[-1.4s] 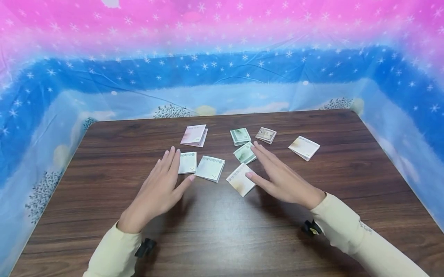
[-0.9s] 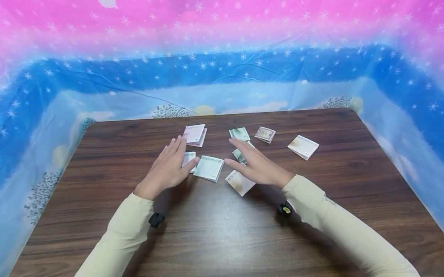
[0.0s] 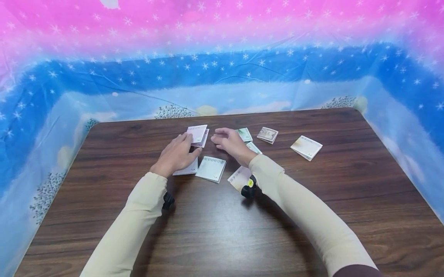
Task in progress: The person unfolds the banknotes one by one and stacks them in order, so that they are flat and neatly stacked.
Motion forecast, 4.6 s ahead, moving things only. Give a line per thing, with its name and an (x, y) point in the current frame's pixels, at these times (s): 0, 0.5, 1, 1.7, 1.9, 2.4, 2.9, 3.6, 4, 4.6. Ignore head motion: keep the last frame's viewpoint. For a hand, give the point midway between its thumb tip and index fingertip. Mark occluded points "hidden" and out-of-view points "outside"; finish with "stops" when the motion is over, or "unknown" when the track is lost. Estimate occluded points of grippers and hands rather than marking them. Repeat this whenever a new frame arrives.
pink 100 banknote: (197, 135) (198, 136) (199, 137) (200, 135) (202, 134) (208, 132) (213, 133) (222, 144) (224, 156) (229, 169)
left hand: (192, 141) (196, 143) (200, 144) (204, 143) (206, 141) (211, 143) (215, 141) (221, 146) (223, 153) (229, 166)
right hand: (210, 135) (210, 132) (210, 130) (210, 128) (210, 130) (211, 130) (215, 131) (223, 145) (225, 155) (226, 169)

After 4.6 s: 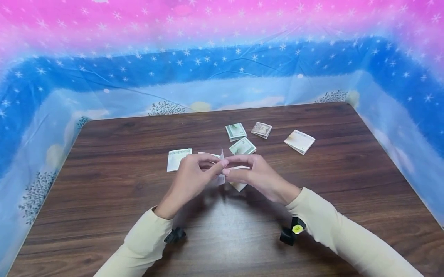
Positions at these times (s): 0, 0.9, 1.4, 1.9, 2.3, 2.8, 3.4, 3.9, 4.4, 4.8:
pink 100 banknote: (223, 165) (227, 178) (230, 180) (230, 181) (231, 181) (231, 182) (231, 183) (234, 186) (234, 186) (237, 189)
left hand: (222, 162) (227, 174) (229, 176) (229, 177) (230, 178) (231, 178) (230, 179) (227, 178) (218, 178) (210, 182)
right hand: (220, 165) (223, 176) (225, 177) (226, 178) (227, 179) (227, 181) (228, 183) (232, 181) (239, 178) (250, 180)

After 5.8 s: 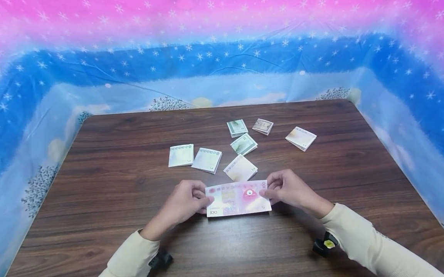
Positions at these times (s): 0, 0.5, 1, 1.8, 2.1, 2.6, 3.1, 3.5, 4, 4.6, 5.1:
left hand: (208, 196) (208, 203) (206, 204) (201, 172) (206, 171) (209, 174) (210, 173) (212, 173) (213, 175) (214, 160) (211, 154)
right hand: (257, 191) (256, 197) (256, 195) (237, 171) (223, 161) (219, 155) (220, 153) (222, 152) (220, 150) (214, 155) (211, 154)

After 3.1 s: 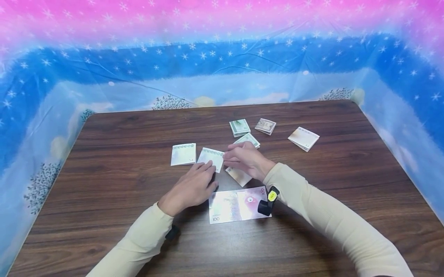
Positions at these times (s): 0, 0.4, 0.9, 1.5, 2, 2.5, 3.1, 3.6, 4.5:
green 50 banknote: (211, 160) (212, 160) (212, 159) (213, 157) (212, 153) (215, 153) (223, 160) (228, 164) (236, 172)
left hand: (213, 172) (215, 172) (215, 174) (216, 159) (213, 153) (215, 152) (220, 157) (221, 161) (209, 169)
right hand: (222, 152) (224, 151) (222, 149) (216, 154) (213, 154) (216, 153) (220, 158) (228, 163) (252, 167)

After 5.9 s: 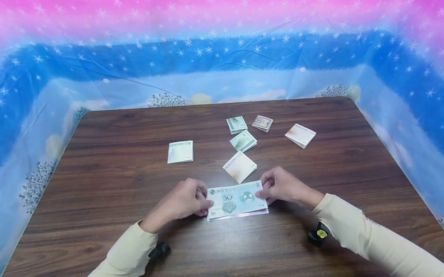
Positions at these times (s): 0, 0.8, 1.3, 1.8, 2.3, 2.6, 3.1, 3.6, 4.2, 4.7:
green 50 banknote: (180, 152) (180, 152) (180, 152) (180, 152) (180, 152) (181, 152) (187, 156) (188, 156) (195, 160) (197, 161)
left hand: (207, 198) (208, 196) (208, 195) (197, 177) (183, 163) (185, 165) (190, 169) (192, 171) (198, 174) (200, 174)
right hand: (253, 192) (254, 192) (254, 190) (242, 183) (219, 174) (212, 169) (209, 163) (206, 159) stops

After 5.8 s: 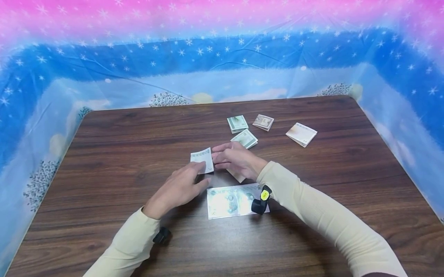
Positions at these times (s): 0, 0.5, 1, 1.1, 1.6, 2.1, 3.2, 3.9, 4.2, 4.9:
green 50 banknote: (202, 161) (205, 160) (208, 157) (208, 157) (212, 160) (218, 163) (231, 168) (235, 172) (236, 178) (238, 197)
left hand: (206, 172) (208, 162) (209, 157) (209, 156) (211, 158) (216, 161) (207, 164) (205, 170) (206, 175) (209, 192)
right hand: (210, 155) (209, 157) (207, 156) (209, 156) (213, 160) (215, 161) (243, 162) (254, 165) (254, 171) (255, 190)

